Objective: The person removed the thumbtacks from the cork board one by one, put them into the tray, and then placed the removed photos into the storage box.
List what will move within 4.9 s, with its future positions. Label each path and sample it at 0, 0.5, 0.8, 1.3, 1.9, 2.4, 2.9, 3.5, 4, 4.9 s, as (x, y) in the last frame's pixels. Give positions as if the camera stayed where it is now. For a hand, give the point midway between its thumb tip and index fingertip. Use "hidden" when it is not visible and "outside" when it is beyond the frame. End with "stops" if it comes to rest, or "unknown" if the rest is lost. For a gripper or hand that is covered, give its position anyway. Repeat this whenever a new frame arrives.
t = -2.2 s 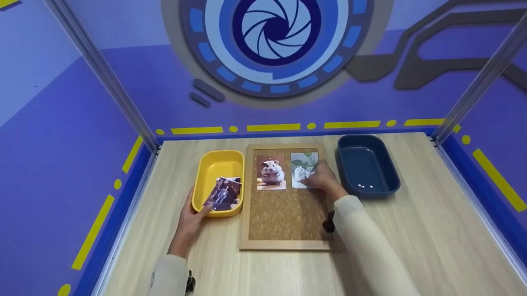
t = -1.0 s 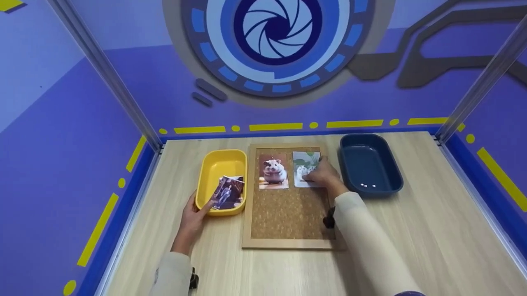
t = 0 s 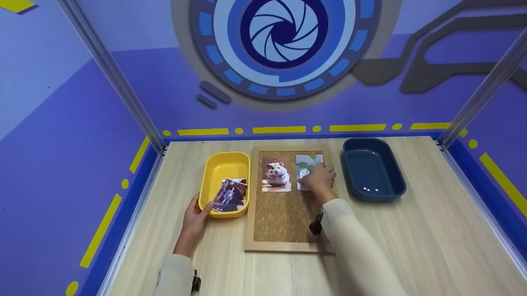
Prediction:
right hand: (313, 178) (312, 177) (313, 177) (314, 181) (318, 179) (323, 179) stops

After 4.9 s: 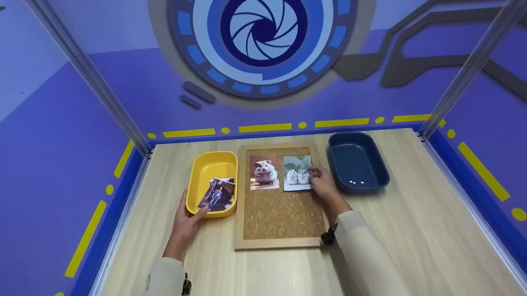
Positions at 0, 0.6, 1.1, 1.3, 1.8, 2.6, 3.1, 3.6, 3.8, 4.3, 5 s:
photo of white hamsters with green leaves: (298, 173) (298, 173) (298, 170) (290, 168) (256, 172) (222, 192) (220, 191) (220, 188) (222, 189) (221, 189) (215, 190)
right hand: (313, 176) (313, 176) (312, 174) (305, 172) (272, 175) (234, 192) (230, 190) (227, 186) (226, 190) (227, 194) (229, 194)

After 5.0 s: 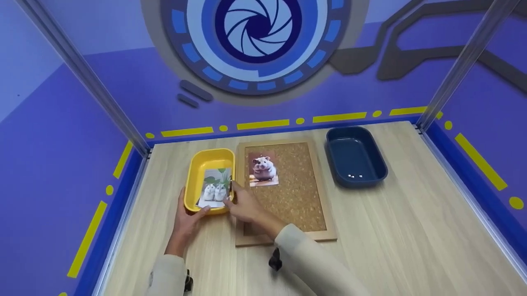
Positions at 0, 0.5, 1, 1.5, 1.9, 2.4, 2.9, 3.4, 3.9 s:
left hand: (200, 198) (200, 198) (200, 198) (200, 197) (195, 198) (245, 195) (263, 186) (262, 177) (262, 177)
right hand: (229, 191) (250, 192) (294, 192) (313, 194) (317, 194) (310, 192) (299, 189) (285, 180) (275, 163)

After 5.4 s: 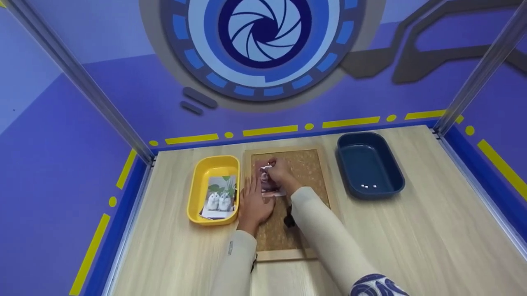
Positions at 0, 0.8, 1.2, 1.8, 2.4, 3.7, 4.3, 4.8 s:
small metal thumbtack: (266, 164) (267, 164) (268, 164) (269, 166) (286, 172) (371, 182) stops
right hand: (271, 169) (270, 167) (272, 169) (273, 170) (291, 176) (376, 183) (377, 186) (374, 176)

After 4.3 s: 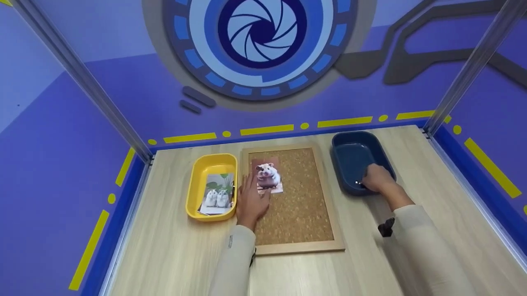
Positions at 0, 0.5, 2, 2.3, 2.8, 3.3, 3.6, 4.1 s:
left hand: (266, 183) (266, 183) (266, 184) (265, 185) (265, 185) (267, 185) (273, 194) (205, 196)
right hand: (370, 183) (367, 173) (278, 184) stops

